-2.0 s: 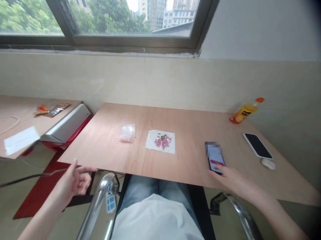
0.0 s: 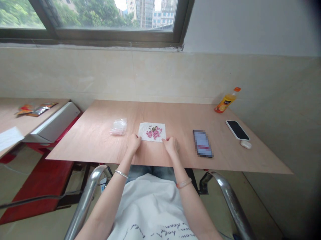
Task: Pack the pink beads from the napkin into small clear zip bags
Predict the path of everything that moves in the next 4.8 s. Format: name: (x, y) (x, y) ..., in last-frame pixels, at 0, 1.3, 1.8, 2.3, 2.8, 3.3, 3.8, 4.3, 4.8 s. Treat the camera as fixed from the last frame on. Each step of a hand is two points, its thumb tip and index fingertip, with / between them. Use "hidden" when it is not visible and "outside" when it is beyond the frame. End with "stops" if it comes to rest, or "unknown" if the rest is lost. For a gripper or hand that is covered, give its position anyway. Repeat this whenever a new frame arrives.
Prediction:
small clear zip bag: hidden (153, 142) (153, 141) (150, 140) (144, 135) (145, 139) (149, 135) (143, 135) (144, 138)
left hand: (139, 137)/(139, 138) (157, 148)/(154, 130) (159, 147)/(157, 134) (158, 143)/(155, 133) (151, 138)/(148, 131) (151, 143)/(148, 133) (155, 137)/(152, 128) (149, 136)/(145, 128) (150, 140)/(146, 131)
right hand: (164, 140)/(166, 141) (155, 138)/(158, 138) (154, 141)/(153, 138) (154, 140)/(152, 136) (161, 134)/(161, 133) (161, 135)/(160, 135) (155, 131)/(155, 130) (157, 138)/(158, 138) (159, 137)/(158, 138)

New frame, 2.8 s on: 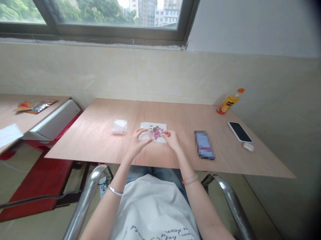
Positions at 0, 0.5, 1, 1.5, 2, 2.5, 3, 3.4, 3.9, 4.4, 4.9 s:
right hand: (162, 135)/(162, 133) (162, 136)/(161, 136) (157, 132)/(156, 131) (158, 138)/(159, 138) (160, 138)/(158, 139) (154, 137)/(152, 137) (160, 138)/(160, 137) (161, 136)/(161, 137) (152, 134)/(151, 134) (160, 134)/(160, 133) (156, 138)/(157, 139)

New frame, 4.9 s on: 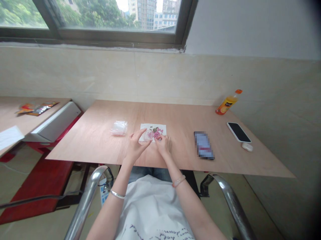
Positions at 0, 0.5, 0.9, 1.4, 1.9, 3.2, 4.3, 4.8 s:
right hand: (156, 138)/(157, 140) (157, 138)/(157, 138) (159, 130)/(158, 129) (162, 128)/(161, 127) (158, 137)/(161, 137) (161, 134)/(160, 131) (153, 127)/(154, 125) (154, 127)/(153, 126)

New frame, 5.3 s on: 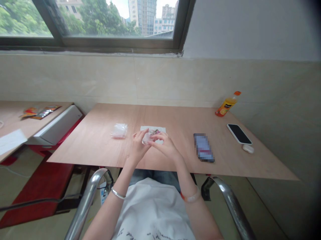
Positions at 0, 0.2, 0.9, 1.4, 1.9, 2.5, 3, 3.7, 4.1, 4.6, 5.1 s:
small clear zip bag: (147, 138) (150, 139) (154, 141) (156, 142) (158, 144) (163, 150) (169, 134) (176, 128) stops
left hand: (153, 140)/(150, 131) (155, 140)/(151, 131) (148, 133)/(149, 137) (152, 134)/(153, 138) (156, 136)/(156, 139) (162, 140)/(162, 142) (167, 129)/(169, 131) (174, 135)/(178, 136) (173, 136)/(178, 136) (167, 133)/(173, 130) (121, 133)/(123, 128)
right hand: (151, 141)/(150, 139) (156, 138)/(155, 140) (161, 137)/(161, 137) (162, 136)/(160, 138) (162, 137)/(160, 142) (164, 141)/(163, 147) (172, 132)/(171, 133) (180, 135)/(177, 133) (179, 138)/(179, 133) (180, 136)/(179, 133) (170, 132)/(167, 130)

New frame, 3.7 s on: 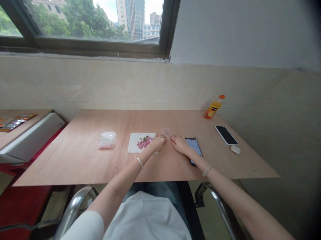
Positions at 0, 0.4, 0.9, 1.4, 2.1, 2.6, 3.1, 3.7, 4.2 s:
small clear zip bag: hidden hidden hidden (109, 137) (130, 141) (141, 155) (142, 160) (145, 160) (134, 155)
left hand: (165, 140)/(169, 141) (164, 142)/(169, 141) (157, 139)/(163, 135) (108, 143)/(110, 136) (131, 146)/(133, 146) (145, 162)/(144, 146) (149, 168)/(146, 151) (149, 164)/(150, 151) (138, 157)/(135, 146)
right hand: (172, 140)/(168, 138) (170, 143)/(170, 138) (171, 141)/(170, 138) (161, 138)/(158, 136) (131, 144)/(129, 144) (140, 156)/(141, 156) (142, 154)/(143, 158) (144, 156)/(147, 156) (153, 146)/(152, 145)

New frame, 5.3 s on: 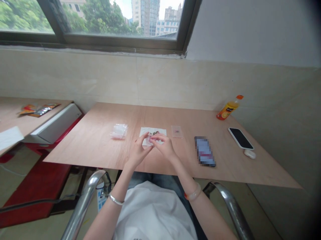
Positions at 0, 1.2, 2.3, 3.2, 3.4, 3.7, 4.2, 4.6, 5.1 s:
left hand: (153, 146)/(149, 133) (148, 145)/(144, 135) (146, 144)/(145, 134) (147, 144)/(145, 134) stops
right hand: (150, 140)/(150, 139) (162, 140)/(161, 138) (159, 136)/(157, 136) (163, 138)/(162, 138) (162, 131)/(161, 131) (150, 139)/(149, 137) (159, 140)/(161, 138) (159, 141)/(159, 140) (164, 135)/(163, 136)

